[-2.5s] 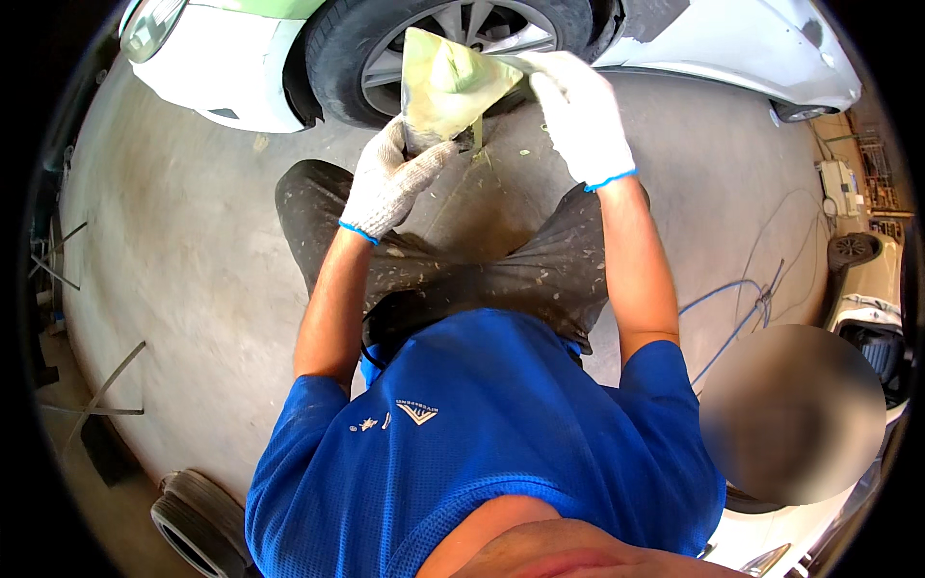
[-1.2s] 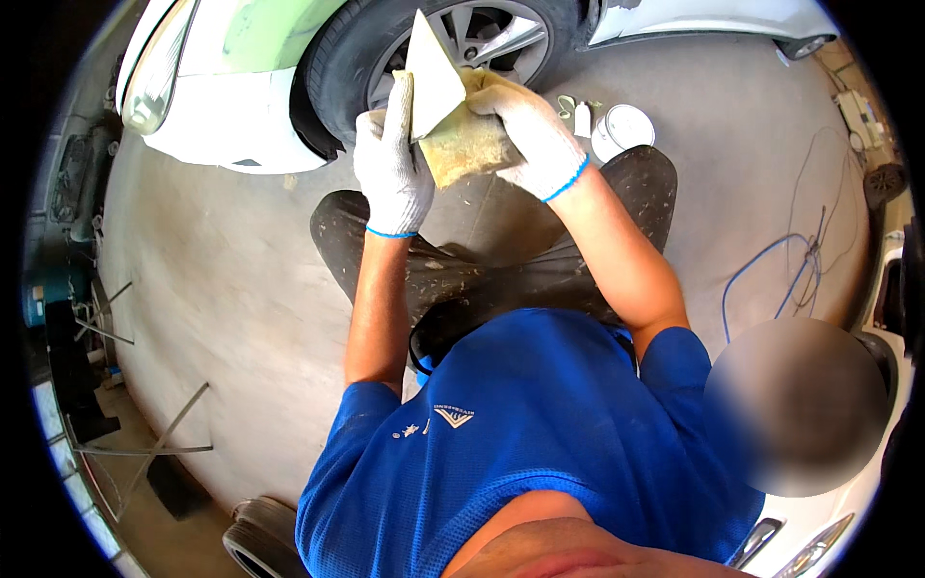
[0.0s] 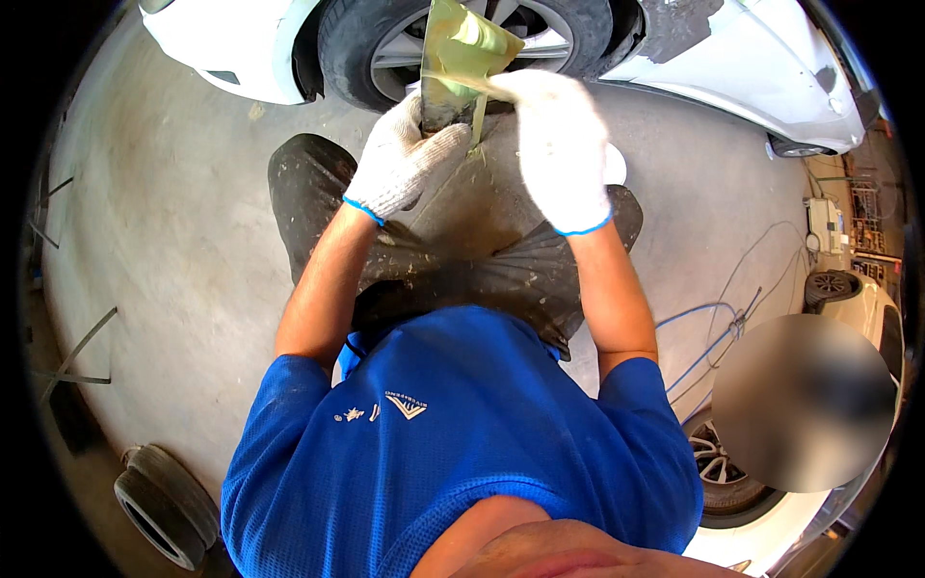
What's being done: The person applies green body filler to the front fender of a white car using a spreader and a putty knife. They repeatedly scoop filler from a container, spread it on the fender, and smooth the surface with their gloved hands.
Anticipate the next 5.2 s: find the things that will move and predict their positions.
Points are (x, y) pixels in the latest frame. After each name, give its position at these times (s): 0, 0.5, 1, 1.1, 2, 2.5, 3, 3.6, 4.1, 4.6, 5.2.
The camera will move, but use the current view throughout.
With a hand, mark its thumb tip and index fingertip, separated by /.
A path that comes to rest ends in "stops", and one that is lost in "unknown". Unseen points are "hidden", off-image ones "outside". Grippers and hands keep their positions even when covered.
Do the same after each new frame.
triangular putty knife: (460, 61) (476, 77) (460, 72) (454, 73) (460, 89) (461, 78) (429, 64) (446, 85) (460, 102) (443, 72) (470, 93)
short rectangular filler spreader: (470, 82) (510, 15) (474, 135) (484, 119) (525, 57) (482, 64) (555, 59) (509, 96) (519, 53) (462, 97) (529, 54)
left hand: (474, 133)/(462, 100) (478, 146)/(473, 116) (441, 82)/(416, 76) (439, 99)/(419, 72) (469, 144)/(451, 116) (475, 140)/(464, 107) (450, 130)/(438, 100) (410, 135)/(438, 80) (461, 163)/(447, 148) (461, 145)/(456, 113) (473, 166)/(469, 132)
right hand: (528, 99)/(510, 75) (556, 57)/(539, 34) (510, 91)/(484, 75) (514, 86)/(490, 69) (559, 72)/(550, 52) (526, 79)/(507, 62) (568, 64)/(565, 44) (547, 73)/(526, 53) (560, 78)/(544, 56) (510, 115)/(495, 89) (561, 74)/(552, 53)

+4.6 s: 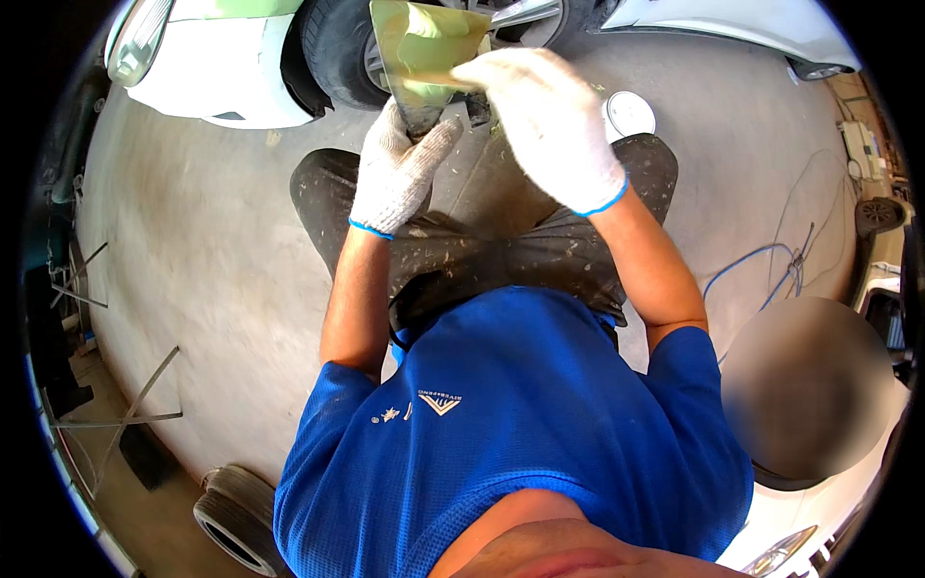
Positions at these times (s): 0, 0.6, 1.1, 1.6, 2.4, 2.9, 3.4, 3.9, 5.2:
triangular putty knife: (423, 61) (456, 73) (452, 56) (434, 66) (448, 66) (453, 66) (456, 48) (403, 67) (436, 70)
short rectangular filler spreader: (441, 81) (500, 20) (488, 102) (553, 50) (459, 49) (464, 6) (483, 104) (547, 5) (519, 16)
left hand: (461, 126)/(450, 97) (479, 145)/(468, 111) (422, 105)/(429, 42) (446, 124)/(437, 107) (478, 129)/(462, 94) (480, 137)/(469, 100) (409, 94)/(417, 38) (448, 119)/(432, 112) (462, 123)/(450, 88)
right hand: (496, 86)/(471, 64) (540, 30)/(524, 12) (505, 62)/(481, 49) (603, 20)/outside (519, 62)/(490, 40) (514, 23)/(488, 9) (499, 55)/(472, 45) outside (550, 20)/(541, 3)

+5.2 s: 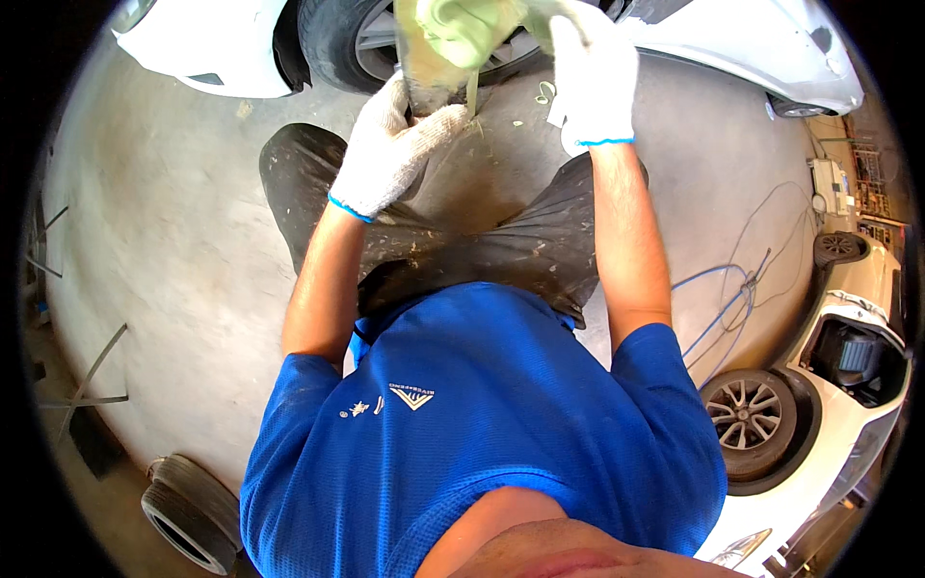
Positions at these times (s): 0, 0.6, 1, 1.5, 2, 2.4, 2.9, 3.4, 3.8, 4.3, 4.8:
triangular putty knife: (441, 55) (457, 67) (458, 67) (461, 54) (466, 65) (474, 65) (448, 128) (456, 140) (459, 145) (456, 149) (457, 153)
short rectangular filler spreader: (532, 17) (536, 63) (513, 10) (486, 9) (514, 11) (486, 87) hidden outside outside outside hidden
left hand: (458, 111)/(450, 75) (439, 117)/(438, 74) (472, 117)/(455, 105) (468, 112)/(455, 78) (463, 117)/(453, 78) (420, 95)/(425, 33) (429, 156)/(425, 132) (434, 162)/(434, 146) (435, 169)/(437, 151) (431, 173)/(432, 154) (434, 175)/(436, 159)
right hand: (560, 26)/(556, 9) (583, 36)/(565, 12) (555, 40)/(538, 26) (520, 48)/(504, 24) (549, 25)/(536, 5) (502, 45)/(473, 28) unknown

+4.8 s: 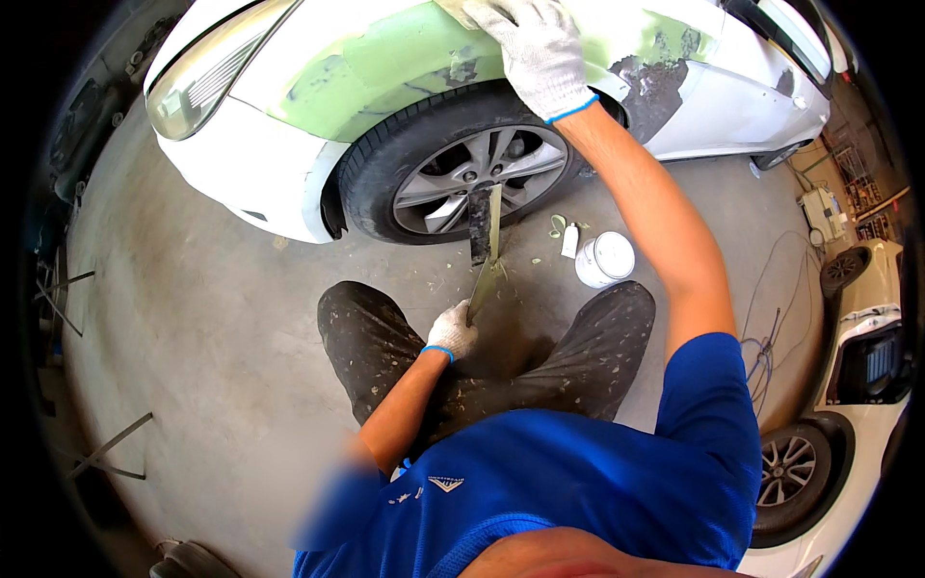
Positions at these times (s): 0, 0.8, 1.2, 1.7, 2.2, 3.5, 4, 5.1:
triangular putty knife: (481, 289) (488, 288) (491, 288) (478, 274) (481, 178) (621, 247) stops
short rectangular filler spreader: (470, 10) (471, 58) (445, 93) (503, 122) (556, 200) (605, 279) (612, 254) hidden
left hand: (471, 324)/(471, 308) (479, 325)/(479, 305) (479, 324)/(478, 303) (484, 306)/(472, 294) (518, 283)/(498, 250) (485, 319)/(480, 313) (466, 239)/(449, 236) (444, 86)/(490, 53)
right hand: (505, 32)/(473, 10) (497, 88)/(468, 68) (459, 118)/(425, 103) (535, 144)/(524, 123) (602, 233)/(583, 206) (615, 282)/(611, 275) (620, 267)/(620, 256) (607, 81)/(583, 49)

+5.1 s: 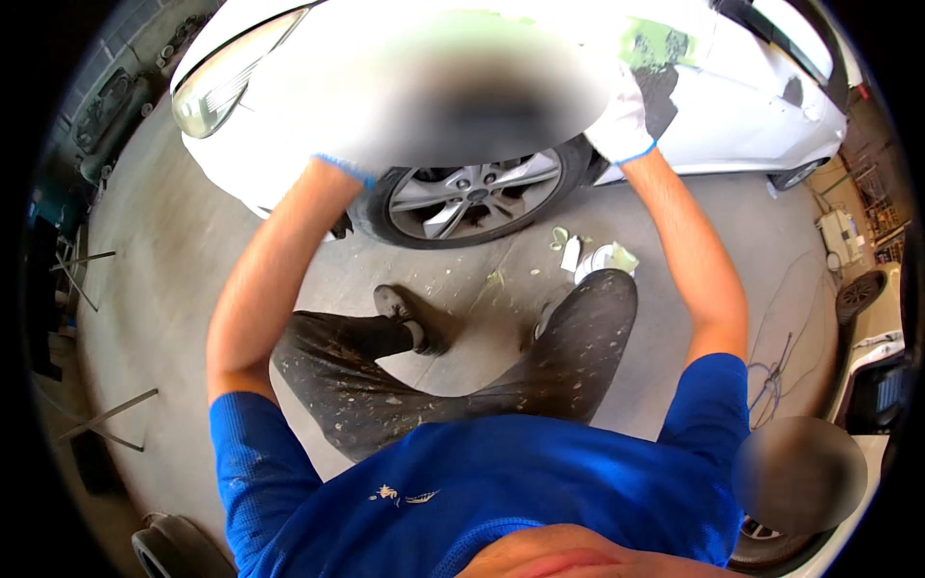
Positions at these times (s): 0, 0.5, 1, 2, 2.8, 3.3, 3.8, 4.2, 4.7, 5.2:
long metal smoothing blade: hidden (484, 88) (399, 65) (413, 49) (427, 112) (421, 91) (416, 70) (414, 58) (429, 115) (436, 119)
left hand: (408, 97)/(449, 64) (434, 95)/(469, 66) (323, 106)/(345, 64) (330, 82)/(362, 44) (360, 136)/(383, 101) (339, 91)/(371, 47) (342, 90)/(376, 42) (343, 83)/(378, 35) (369, 142)/(398, 98) (378, 153)/(402, 113)
right hand: (571, 84)/(542, 54) (585, 100)/(547, 68) (495, 45)/(450, 26) (517, 41)/(461, 20) (514, 96)/(467, 77) (518, 41)/(465, 16) (510, 47)/(462, 24) (501, 37)/(456, 14) (497, 95)/(461, 80) (509, 116)/(471, 103)

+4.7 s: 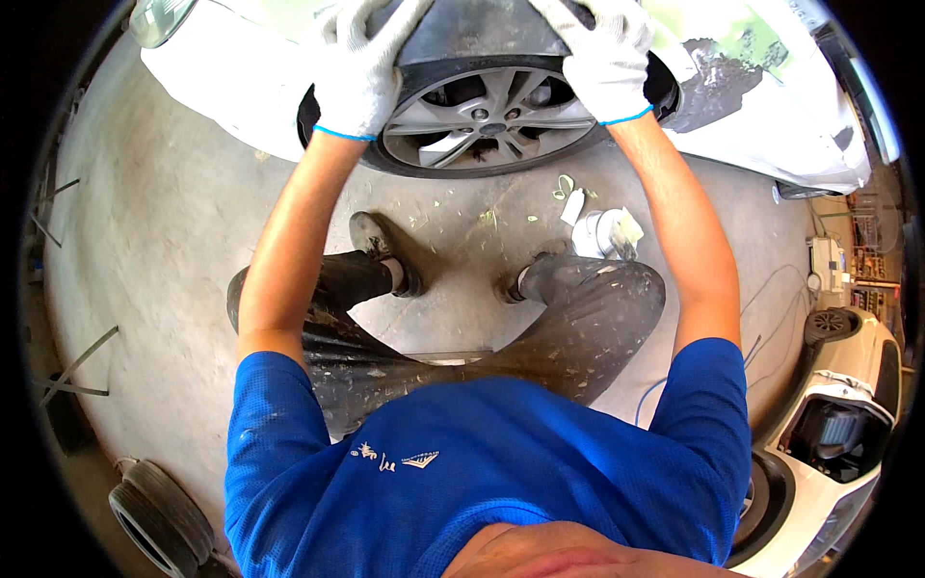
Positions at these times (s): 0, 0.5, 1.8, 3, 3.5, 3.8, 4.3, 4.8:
long metal smoothing blade: (480, 29) (483, 37) (481, 33) (482, 9) (491, 39) outside outside (483, 36)
left hand: (382, 49)/outside (390, 65)/(438, 19) (386, 57)/(436, 11) (362, 21)/outside (396, 56)/(438, 11) outside outside (371, 49)/outside
right hand: (570, 28)/outside (574, 57)/(532, 27) (574, 44)/(532, 11) (593, 12)/outside (598, 57)/(555, 15) unknown

